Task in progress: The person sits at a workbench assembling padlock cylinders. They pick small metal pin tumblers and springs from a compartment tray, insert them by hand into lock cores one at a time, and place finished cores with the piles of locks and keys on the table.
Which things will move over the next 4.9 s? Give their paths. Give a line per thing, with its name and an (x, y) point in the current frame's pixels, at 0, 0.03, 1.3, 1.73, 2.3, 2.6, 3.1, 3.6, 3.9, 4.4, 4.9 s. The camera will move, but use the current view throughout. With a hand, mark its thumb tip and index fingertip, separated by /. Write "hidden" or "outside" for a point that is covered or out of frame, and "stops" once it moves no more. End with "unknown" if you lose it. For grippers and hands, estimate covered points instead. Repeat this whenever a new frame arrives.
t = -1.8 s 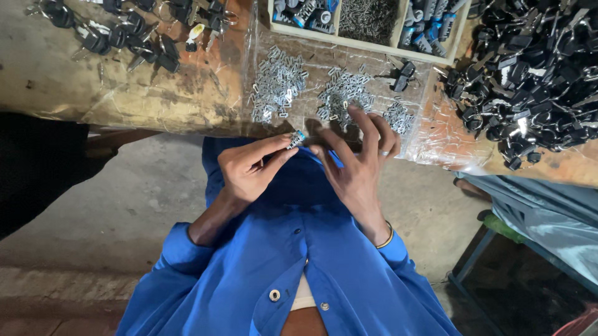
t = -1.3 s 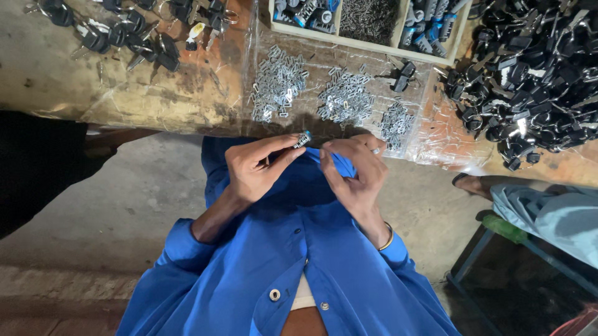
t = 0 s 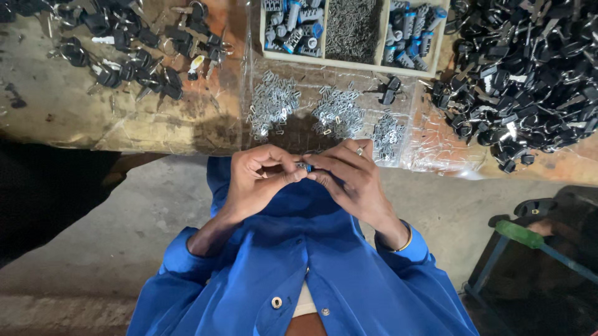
metal lock core with blue cap: (304, 167) (301, 166) (303, 156) (338, 210) hidden hidden hidden hidden hidden hidden hidden
metal lock core with blue cap: hidden hidden hidden hidden hidden hidden hidden hidden hidden (325, 4) (337, 10)
bunch of black-headed keys: (389, 90) (389, 90) (349, 156) hidden hidden hidden hidden hidden hidden hidden hidden
bunch of black-headed keys: hidden hidden hidden hidden (472, 107) (479, 121) (454, 111) (406, 84) (404, 80) (401, 72) (398, 64)
left hand: (301, 173)/(293, 169) (301, 171)/(287, 169) (297, 158)/(265, 161) (307, 224)/(290, 204) (305, 183)/(294, 174) (332, 124)/(324, 112) (416, 43)/(430, 16) (445, 8)/(441, 4) outside (331, 28)/outside (331, 24)/(336, 1)
right hand: (309, 178)/(309, 159) (309, 178)/(308, 159) (339, 158)/(341, 150) (373, 183)/(369, 178) (460, 109)/(480, 94) (465, 113)/(475, 106) (446, 114)/(456, 116) (406, 94)/(417, 77) (408, 86)/(416, 74) (344, 33)/(343, 8) outside

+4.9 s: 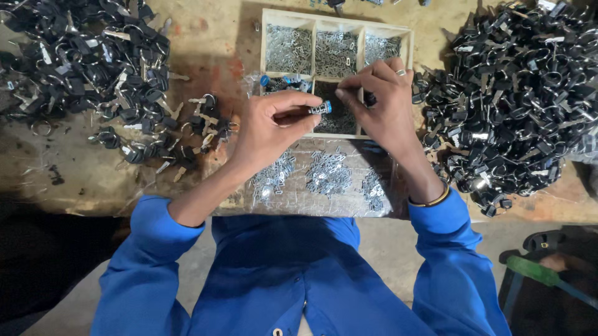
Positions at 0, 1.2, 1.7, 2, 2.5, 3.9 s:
right hand: (342, 95)/(346, 86) (336, 100)/(335, 95) (330, 109)/(325, 101) (331, 109)/(333, 95) (328, 108)/(325, 105) (343, 106)/(342, 97)

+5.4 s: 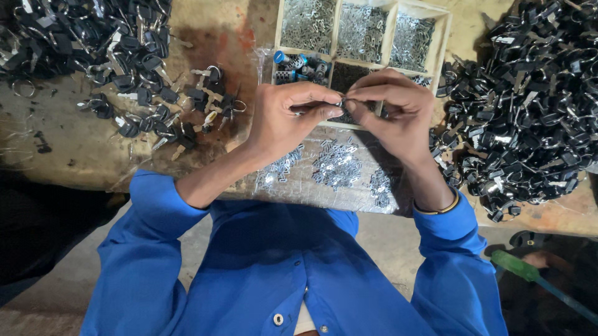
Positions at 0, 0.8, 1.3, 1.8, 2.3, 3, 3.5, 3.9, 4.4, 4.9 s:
metal lock core with blue cap: (342, 103) (347, 106) (345, 105) (345, 106) (347, 102) (348, 101) (345, 106) (322, 171) (307, 215) (309, 210)
left hand: (334, 109)/(338, 98) (335, 111)/(338, 98) (335, 110)/(337, 99) (335, 111)/(337, 100) (333, 108)/(337, 98) (332, 108)/(335, 99) (332, 114)/(332, 102) (310, 177)/(304, 165) (301, 221)/(298, 212) (304, 218)/(300, 208)
right hand: (353, 107)/(352, 96) (358, 101)/(352, 94) (357, 104)/(353, 96) (354, 106)/(353, 97) (361, 100)/(356, 94) (367, 90)/(361, 76) (406, 162)/(412, 157) (349, 212)/(364, 197) (335, 234)/(332, 230) (319, 220)/(324, 217)

